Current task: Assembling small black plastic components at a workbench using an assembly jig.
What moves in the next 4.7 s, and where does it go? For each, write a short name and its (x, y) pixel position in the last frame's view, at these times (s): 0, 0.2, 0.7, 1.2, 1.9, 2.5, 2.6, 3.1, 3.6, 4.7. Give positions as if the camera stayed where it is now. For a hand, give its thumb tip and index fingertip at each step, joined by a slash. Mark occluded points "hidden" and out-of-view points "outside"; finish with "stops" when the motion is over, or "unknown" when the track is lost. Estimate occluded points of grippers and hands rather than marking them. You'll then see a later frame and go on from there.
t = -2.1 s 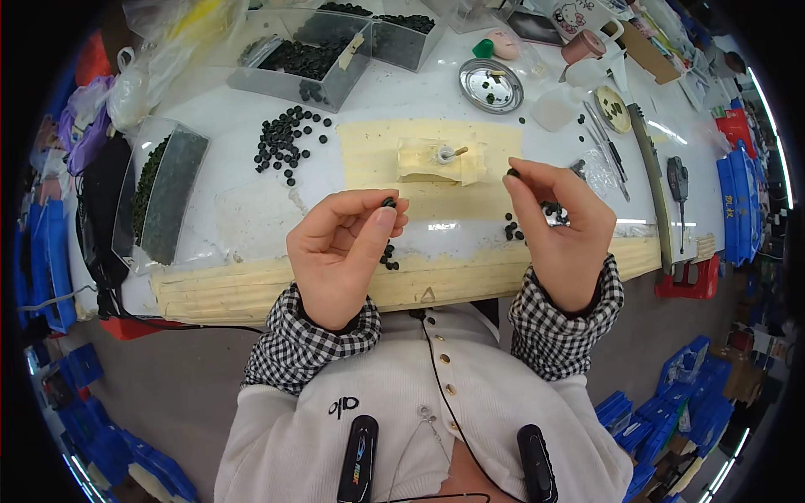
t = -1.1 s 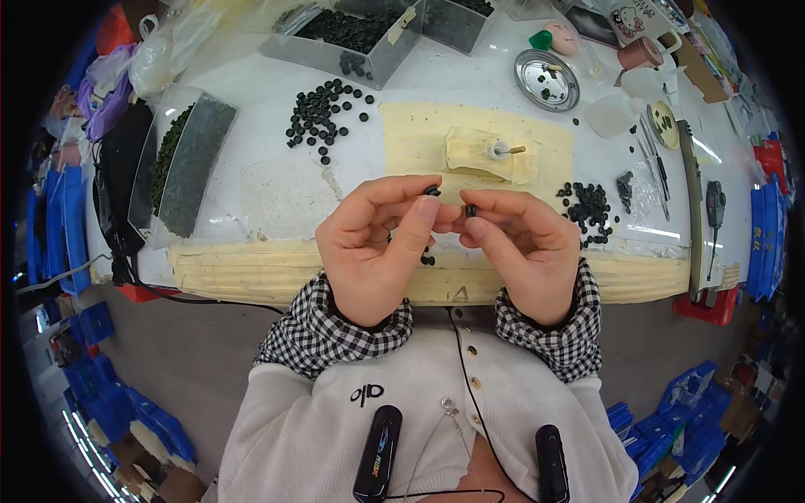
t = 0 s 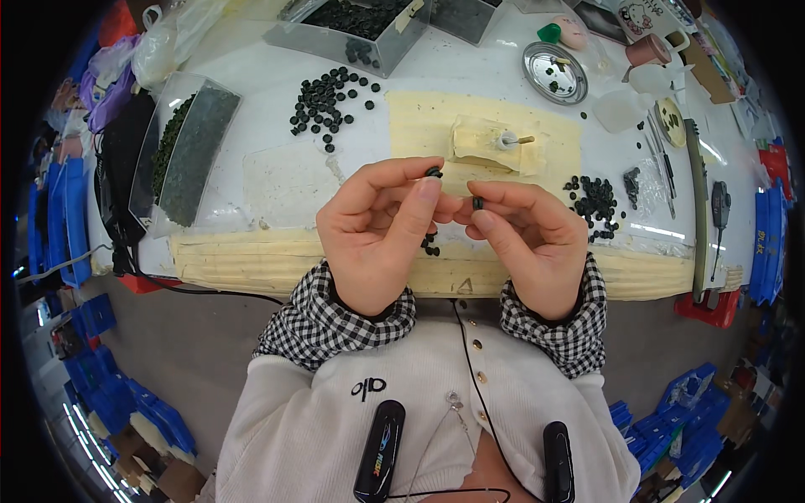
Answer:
small black round plastic component: (478, 202) (478, 202) (479, 204) (478, 208) (485, 219) (492, 217) stops
right hand: (481, 224)/(471, 187) (482, 224)/(472, 187) (481, 226)/(472, 189) (478, 230)/(473, 195) (478, 237)/(496, 219) (480, 235)/(489, 203) (479, 236)/(489, 202) (481, 236)/(495, 203) (483, 236)/(496, 203) (477, 234)/(484, 200)

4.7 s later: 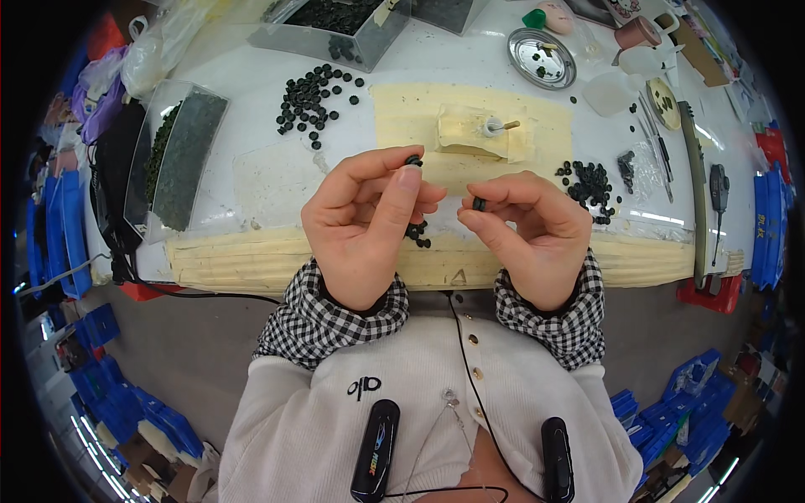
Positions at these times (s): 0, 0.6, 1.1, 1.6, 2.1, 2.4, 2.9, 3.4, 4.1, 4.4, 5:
small black round plastic component: (413, 161) (410, 162) (443, 178) (443, 232) (482, 269) (500, 232) (455, 257) (429, 219) (447, 183) (443, 178) (439, 181)
small black round plastic component: (479, 204) (529, 187) (548, 132) stops
left hand: (408, 177)/(412, 150) (408, 178)/(412, 151) (437, 197)/(436, 161) (421, 244)/(445, 222) (463, 279)/(473, 245) (484, 251)/(489, 214) (439, 270)/(437, 243) (418, 238)/(415, 209) (427, 200)/(433, 177) (426, 195)/(429, 170) (423, 202)/(426, 174)
right hand: (467, 223)/(472, 189) (527, 198)/(534, 170) (567, 146)/(569, 126) (490, 271)/(494, 260) (500, 278)/(505, 273) (517, 248)/(530, 240) (476, 271)/(476, 262) (455, 247)/(443, 222) (467, 216)/(452, 182) (466, 214)/(449, 179) (460, 218)/(443, 180)

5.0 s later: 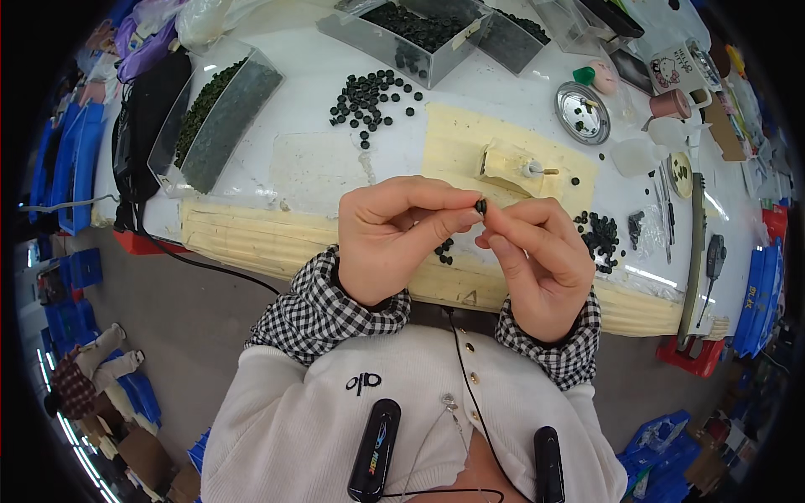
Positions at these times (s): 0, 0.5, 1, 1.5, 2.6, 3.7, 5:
small black round plastic component: (481, 206) (479, 204) (480, 205) (476, 200) (462, 202) (461, 195) (462, 193)
needle applicator with wooden handle: (546, 171) (546, 171) (546, 171) (546, 171) (544, 207) (506, 204) (547, 168)
left hand: (462, 221)/(471, 197) (461, 218)/(470, 197) (459, 219)/(467, 199) (460, 213)/(469, 191) (436, 207)/(460, 187) (438, 200)/(463, 178) (447, 208)/(452, 182)
right hand: (491, 242)/(487, 206) (491, 241)/(485, 204) (493, 242)/(486, 206) (491, 239)/(488, 201) (559, 212)/(570, 195) (515, 211)/(529, 193) (494, 229)/(490, 194)

